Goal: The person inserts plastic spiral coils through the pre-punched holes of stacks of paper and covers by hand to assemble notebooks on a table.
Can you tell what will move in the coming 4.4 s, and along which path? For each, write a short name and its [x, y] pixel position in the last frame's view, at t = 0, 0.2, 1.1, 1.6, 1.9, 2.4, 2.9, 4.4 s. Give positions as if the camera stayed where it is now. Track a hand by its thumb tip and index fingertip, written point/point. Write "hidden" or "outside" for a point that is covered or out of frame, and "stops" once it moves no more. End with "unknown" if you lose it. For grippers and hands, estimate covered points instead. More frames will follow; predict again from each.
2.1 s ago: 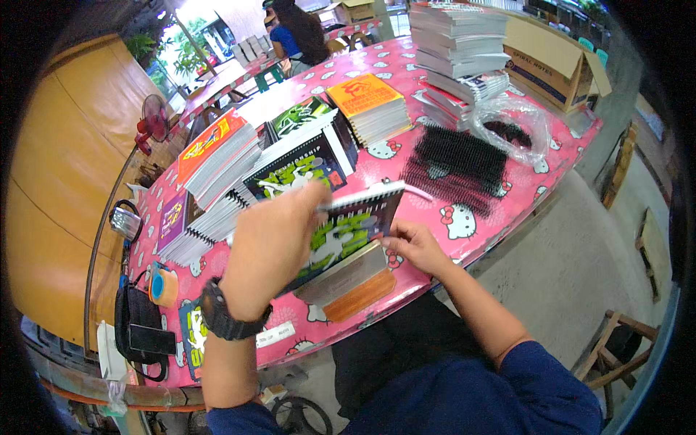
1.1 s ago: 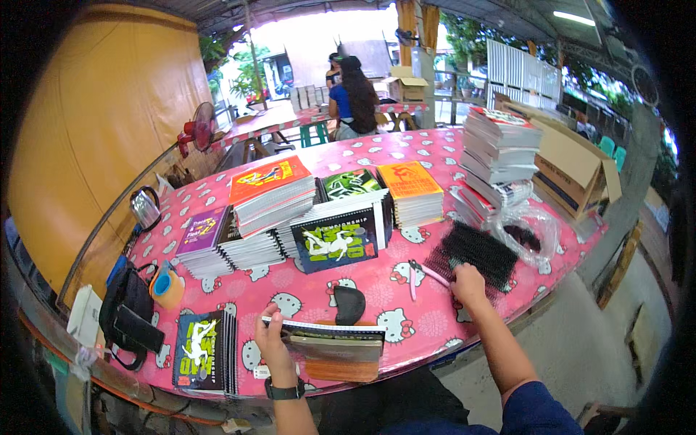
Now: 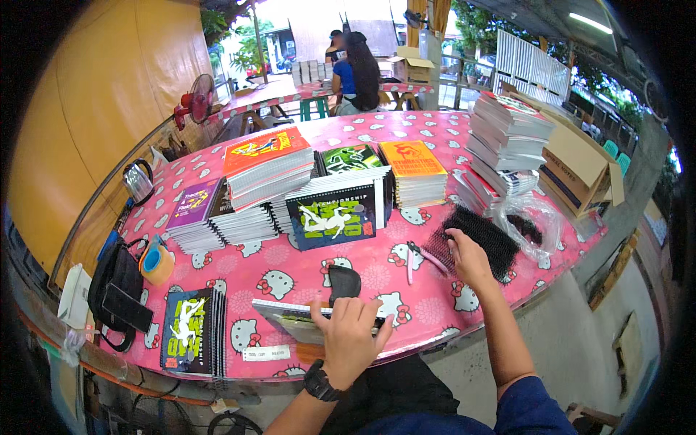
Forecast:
blue badminton notebook: [304, 313] [303, 314] [307, 316] [307, 320] [308, 319] [313, 314] [314, 311] [335, 316]
black spiral coil: hidden [459, 253] [402, 311] [406, 315] [404, 319] [412, 334] [436, 337] [417, 318]
black rubber pad: [344, 283] [344, 283] [344, 283] [344, 283] [344, 283] [336, 280] [358, 301] [376, 289]
left hand: [391, 323]/[380, 304] [390, 322]/[384, 304] [369, 324]/[370, 320] [370, 327]/[370, 324] [373, 325]/[372, 318] [375, 323]/[370, 316] [367, 313]/[360, 316] [354, 321]/[333, 308]
right hand: [453, 247]/[452, 232] [456, 243]/[450, 225] [396, 322]/[391, 311] [397, 324]/[388, 312] [396, 327]/[386, 314] [338, 299]/[334, 265] [353, 323]/[357, 290] [392, 291]/[373, 287]

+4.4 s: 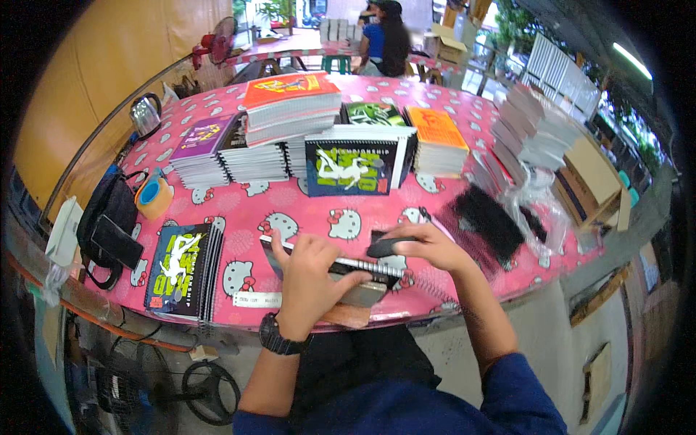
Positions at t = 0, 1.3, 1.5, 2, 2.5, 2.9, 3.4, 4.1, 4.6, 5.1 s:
blue badminton notebook: [339, 268] [333, 271] [331, 270] [335, 270] [334, 266] [347, 262] [337, 273] [151, 269] [167, 268] [169, 276]
black spiral coil: [424, 283] [395, 268] [384, 267] [361, 263] [357, 253] [366, 256] [347, 268] [122, 266] [145, 266] [147, 267]
black rubber pad: [386, 246] [340, 238] [329, 238] [313, 231] [340, 227] [367, 233] stops
left hand: [358, 275]/[339, 259] [301, 254]/[273, 226] [295, 253]/[276, 228] [287, 250]/[277, 229] [281, 245]/[280, 228] [350, 263]/[347, 247] [365, 270]/[359, 258] [134, 296]/[128, 293] [146, 302]/[145, 289] [146, 299]/[148, 289]
right hand: [405, 249]/[383, 243] [355, 239]/[344, 234] [343, 239]/[339, 230] [324, 227]/[319, 230] [348, 242]/[343, 224] [363, 270]/[366, 245] [366, 277]/[374, 261] [333, 317]/[323, 300] [212, 218]/[218, 208] [212, 216]/[215, 220]

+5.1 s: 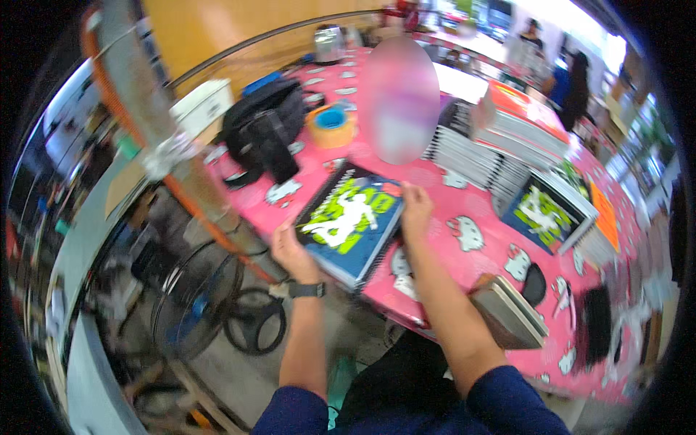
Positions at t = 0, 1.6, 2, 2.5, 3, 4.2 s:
left hand: [289, 224]/[297, 214] [166, 266]/[162, 263] [154, 257]/[151, 257] [135, 243]/[130, 237] [241, 324]/[226, 318] [478, 320]/[476, 282]
right hand: [410, 183]/[406, 188] [423, 192]/[417, 196] [414, 189]/[410, 192] [423, 198]/[423, 196] [426, 235]/[427, 227] [554, 203]/[561, 194]

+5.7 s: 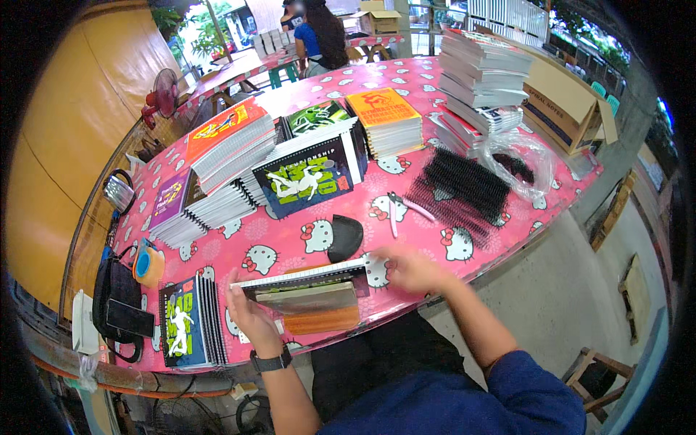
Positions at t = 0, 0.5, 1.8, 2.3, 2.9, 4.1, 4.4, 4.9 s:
blue badminton notebook: [304, 281] [307, 279] [284, 284] [282, 282] [281, 282] [294, 284] [290, 283] [308, 280]
black spiral coil: hidden [440, 189] [389, 252] [385, 260] [395, 276] [418, 269] [401, 272] [406, 272]
black rubber pad: [345, 237] [345, 237] [345, 237] [345, 237] [362, 240] [393, 238] [379, 247] [340, 255]
left hand: [240, 283]/[239, 270] [238, 275]/[239, 258] [356, 277]/[353, 267] [368, 278]/[359, 264] [367, 274]/[358, 268] [357, 278]/[342, 260] [347, 283]/[325, 258] [327, 283]/[309, 276]
right hand: [391, 267]/[383, 253] [435, 175]/[436, 173] [380, 267]/[371, 257] [374, 268]/[355, 247] [360, 266]/[352, 236] [410, 230]/[374, 240] [371, 253]/[358, 249] [353, 257]/[344, 254]

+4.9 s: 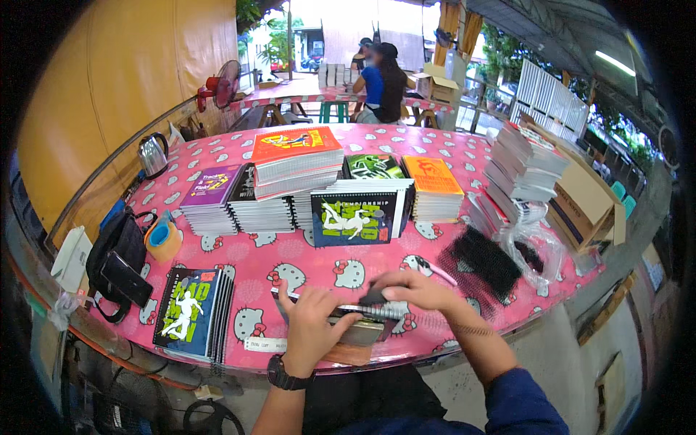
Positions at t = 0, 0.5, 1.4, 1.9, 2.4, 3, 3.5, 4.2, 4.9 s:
blue badminton notebook: [337, 311] [340, 309] [338, 312] [340, 313] [345, 313] [383, 309] [382, 313] [164, 307] [179, 311]
black spiral coil: [430, 322] [411, 310] [369, 309] [361, 305] [359, 301] [389, 300] [385, 300] [182, 316] [209, 326]
black rubber pad: [375, 296] [365, 294] [334, 287] [318, 279] [345, 280] [359, 289] stops
left hand: [356, 318]/[343, 307] [350, 318]/[327, 282] [295, 298]/[281, 277] [296, 298]/[283, 278] [298, 302]/[288, 282] [306, 319]/[307, 311] [303, 317]/[305, 309] [185, 245]/[183, 253] [232, 286]/[230, 274]
right hand: [391, 299]/[378, 296] [371, 296]/[360, 292] [352, 283]/[338, 286] [325, 272]/[316, 278] [341, 284]/[336, 273] [308, 327]/[308, 308] [312, 320]/[307, 309] [419, 289]/[418, 282] [413, 300]/[412, 296]

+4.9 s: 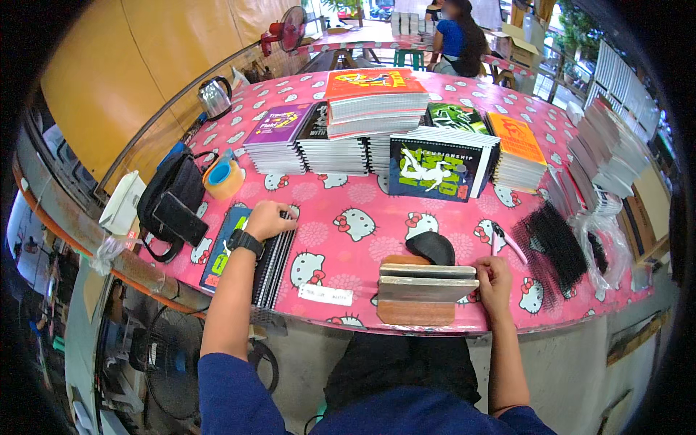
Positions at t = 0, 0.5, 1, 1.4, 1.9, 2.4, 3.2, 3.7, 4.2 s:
blue badminton notebook: [433, 170] [434, 169] [413, 206] [447, 253] [404, 265] [392, 261] [398, 267] [400, 265] [388, 254]
black spiral coil: hidden hidden hidden hidden hidden [533, 267] [534, 266] [499, 313] [498, 297]
left hand: [294, 227]/[294, 213] [321, 219]/[316, 179] [372, 221]/[353, 187] [393, 263]/[379, 242] [348, 263]/[341, 243] [343, 222]/[342, 213] [333, 232]/[342, 235] [452, 292]/[430, 234] [455, 290]/[458, 268]
right hand: [482, 268]/[482, 264] [449, 157]/[449, 144] [466, 198]/[470, 181] [482, 276]/[481, 264] [441, 310]/[455, 269] [538, 249]/[543, 236] [523, 249]/[524, 243] [489, 282]/[482, 270] [475, 286]/[471, 274]

